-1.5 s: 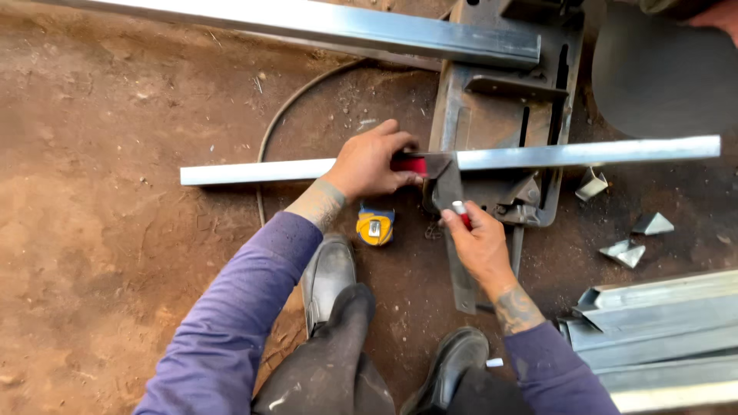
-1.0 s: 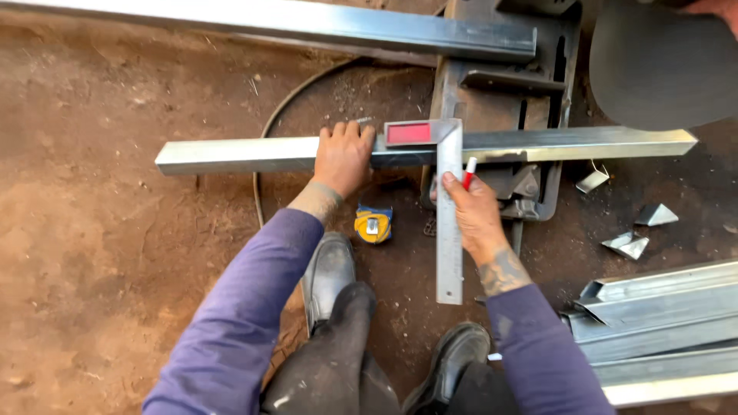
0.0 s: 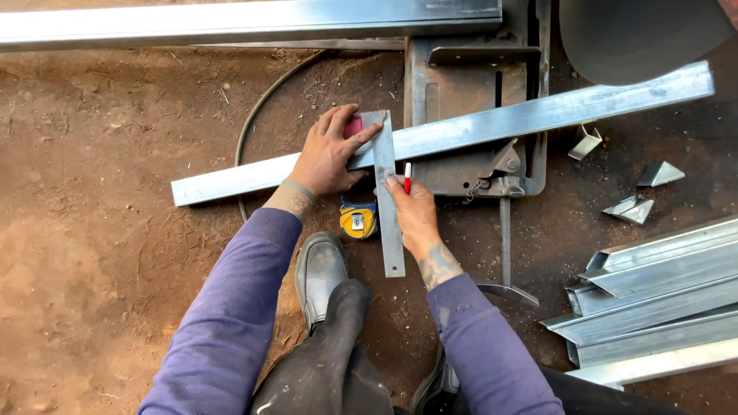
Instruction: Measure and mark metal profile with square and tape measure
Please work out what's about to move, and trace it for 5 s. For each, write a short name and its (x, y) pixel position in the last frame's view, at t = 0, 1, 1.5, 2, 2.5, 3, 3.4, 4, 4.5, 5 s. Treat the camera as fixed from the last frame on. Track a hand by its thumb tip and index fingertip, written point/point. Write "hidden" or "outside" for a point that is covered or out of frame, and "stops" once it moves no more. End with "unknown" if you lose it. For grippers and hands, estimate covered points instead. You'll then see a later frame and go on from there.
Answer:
short galvanized metal profile: (444, 135) (434, 132) (433, 131) (433, 130) (429, 138) (426, 135) (426, 137) (422, 139) (421, 138) (421, 129)
steel try square with red handle: (385, 164) (390, 163) (389, 161) (390, 163) (394, 165) (394, 167) (395, 166) (393, 165) (402, 154) (386, 159)
red marker pen with white end: (407, 182) (444, 120) (445, 117) (443, 119) (461, 104) (416, 146) (417, 156) (417, 182) (425, 170) (409, 176)
left hand: (366, 175)/(379, 125) (369, 168)/(385, 121) (370, 165)/(386, 120) (369, 166)/(387, 121) (372, 170)/(390, 131) (373, 169)/(389, 133) (374, 169)/(390, 131) (374, 170)/(389, 131) (363, 168)/(334, 93) (352, 169)/(322, 144)
right hand: (379, 179)/(379, 177) (442, 147)/(443, 119) (437, 145)/(442, 122) (438, 147)/(439, 118) (435, 114)/(443, 99) (411, 142)/(406, 132) (413, 157)/(406, 146) (395, 206)/(403, 188) (400, 196)/(409, 174) (382, 205)/(393, 181)

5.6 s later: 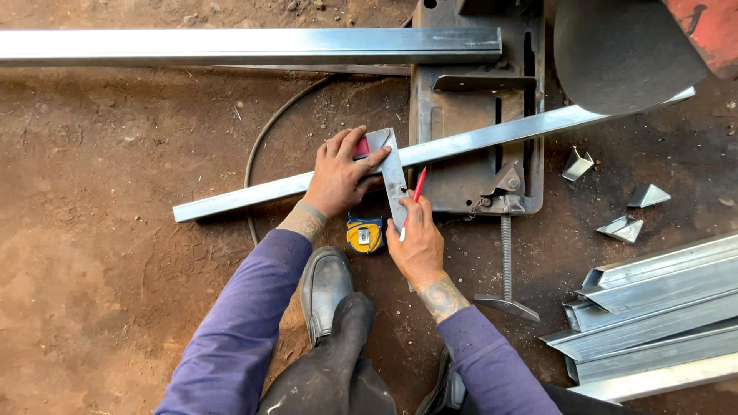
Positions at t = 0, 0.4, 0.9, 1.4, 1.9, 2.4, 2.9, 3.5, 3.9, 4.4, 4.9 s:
steel try square with red handle: (394, 182) (396, 183) (399, 182) (400, 183) (400, 181) (397, 175) (430, 217) (432, 241) (433, 243) (434, 250) (439, 259)
red marker pen with white end: (415, 196) (425, 195) (442, 182) (421, 178) (426, 183) (408, 199) (465, 266) (491, 278) (500, 283) (488, 301) (524, 251)
left hand: (377, 180)/(389, 147) (377, 182)/(391, 152) (377, 181)/(391, 150) (376, 181)/(390, 150) (376, 180)/(390, 150) (375, 187)/(381, 139) (338, 205)/(338, 176) (268, 283)/(260, 266) (195, 341)/(184, 327) (240, 254)/(226, 236) (451, 128)/(450, 92)
right hand: (392, 224)/(402, 202) (388, 222)/(411, 194) (437, 180)/(428, 168) (413, 180)/(409, 165) (415, 184)/(407, 173) (397, 215)/(407, 183) (457, 285)/(459, 255) (483, 309)/(487, 286) (492, 312)/(495, 289) (480, 319)/(481, 294) (497, 270)/(517, 237)

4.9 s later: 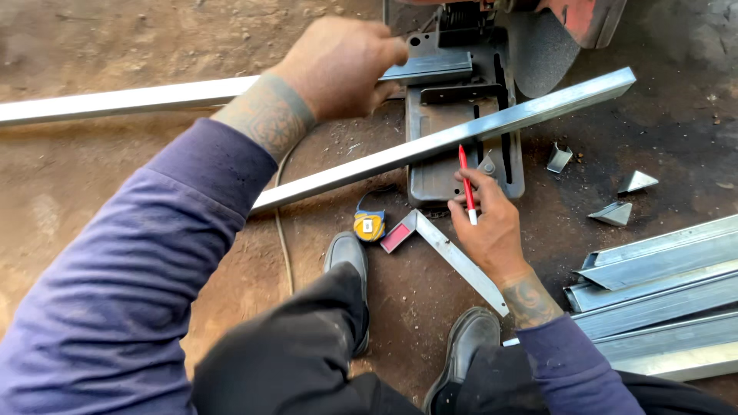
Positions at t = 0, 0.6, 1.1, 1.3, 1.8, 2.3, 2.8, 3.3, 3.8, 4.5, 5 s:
short galvanized metal profile: (427, 145) (427, 145) (427, 145) (427, 145) (427, 145) (396, 153) (370, 156) (375, 156) (388, 154) stops
red marker pen with white end: (468, 184) (437, 145) (451, 146) (452, 137) (455, 131) (507, 146) (495, 145) (488, 148) (461, 151) (388, 176) (429, 169)
yellow and blue tape measure: (369, 225) (377, 231) (376, 206) (368, 201) (349, 199) (332, 198) (308, 193) (315, 199) (331, 162) (357, 186) (329, 179)
left hand: (395, 92)/(390, 67) (368, 250)/(389, 211) (376, 208)/(382, 194) (370, 182)/(377, 186) (355, 187)/(357, 183) (322, 179)/(334, 174) (297, 173)/(309, 165) (306, 173)/(321, 177) (324, 135)/(330, 141) (366, 189)/(362, 165) (339, 183)/(345, 166)
right hand: (451, 204)/(460, 173) (425, 158)/(432, 136) (440, 154)/(443, 139) (441, 146)/(444, 133) (447, 132)/(443, 130) (454, 144)/(451, 132) (454, 149)/(446, 147) (441, 148)/(434, 142) (432, 157)/(431, 138) (369, 181)/(370, 171) (405, 163)/(412, 155)

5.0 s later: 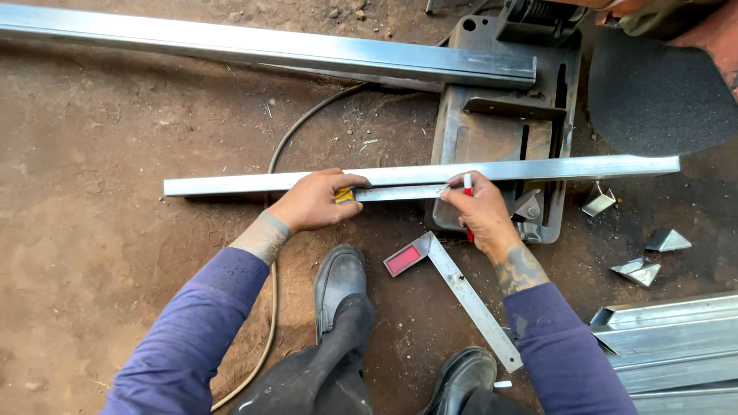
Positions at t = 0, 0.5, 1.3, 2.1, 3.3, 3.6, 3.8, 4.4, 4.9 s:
short galvanized metal profile: (422, 174) (422, 174) (422, 174) (424, 161) (422, 152) (424, 168) stops
red marker pen with white end: (468, 205) (461, 200) (452, 191) (462, 157) (486, 158) (487, 166) (487, 170) (408, 183) (447, 177)
yellow and blue tape measure: (345, 196) (345, 198) (338, 192) (325, 160) (304, 147) (306, 173) (307, 175) (367, 174) (337, 186)
left hand: (358, 206)/(367, 182) (357, 205)/(364, 184) (351, 201)/(358, 179) (336, 166)/(346, 149) (315, 151)/(322, 144) (311, 164)/(321, 158) (311, 167)/(321, 161) (380, 183)/(383, 137) (349, 195)/(359, 176)
right hand: (441, 193)/(450, 183) (438, 190)/(447, 184) (430, 193)/(436, 186) (456, 161)/(452, 145) (449, 168)/(450, 145) (450, 184)/(450, 164) (452, 185)/(450, 165) (382, 183)/(379, 167) (428, 178)/(435, 173)

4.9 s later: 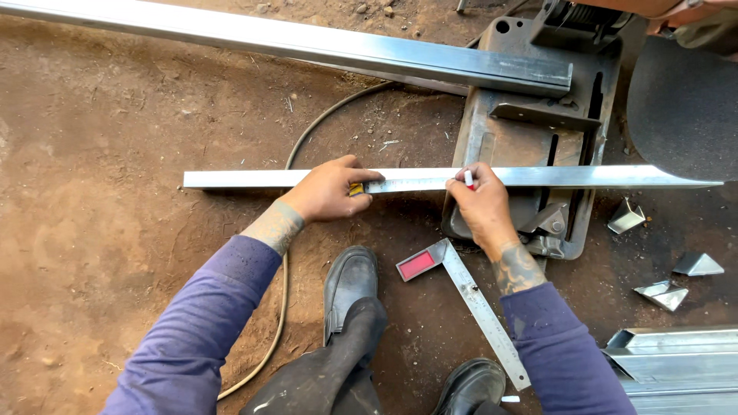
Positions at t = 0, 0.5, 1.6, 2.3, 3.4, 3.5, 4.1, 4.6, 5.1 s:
red marker pen with white end: (470, 184) (459, 192) (444, 204) (500, 177) (458, 184) (470, 184) (475, 181) (469, 177) (466, 177)
right hand: (450, 185)/(458, 180) (441, 190)/(450, 184) (433, 198)/(434, 190) (545, 151)/(492, 163) (443, 186)/(446, 181) (462, 179)/(456, 181) (461, 179)/(459, 170) (454, 178)/(451, 170) (449, 179)/(448, 172)

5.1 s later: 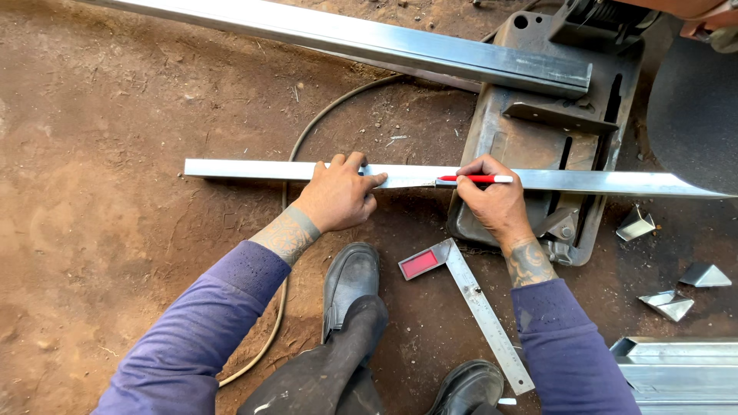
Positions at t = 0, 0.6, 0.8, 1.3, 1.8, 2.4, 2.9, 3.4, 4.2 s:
red marker pen with white end: (476, 179) (474, 178) (474, 178) (478, 176) (443, 185) (463, 191) (463, 188) (463, 188) (487, 171)
right hand: (459, 179)/(459, 172) (456, 179)/(456, 172) (457, 179)/(458, 173) (461, 175)/(459, 167) (429, 196)/(430, 183) (451, 191)/(451, 189) (450, 191)/(450, 186) (445, 192)/(449, 184) (466, 165)/(461, 159)

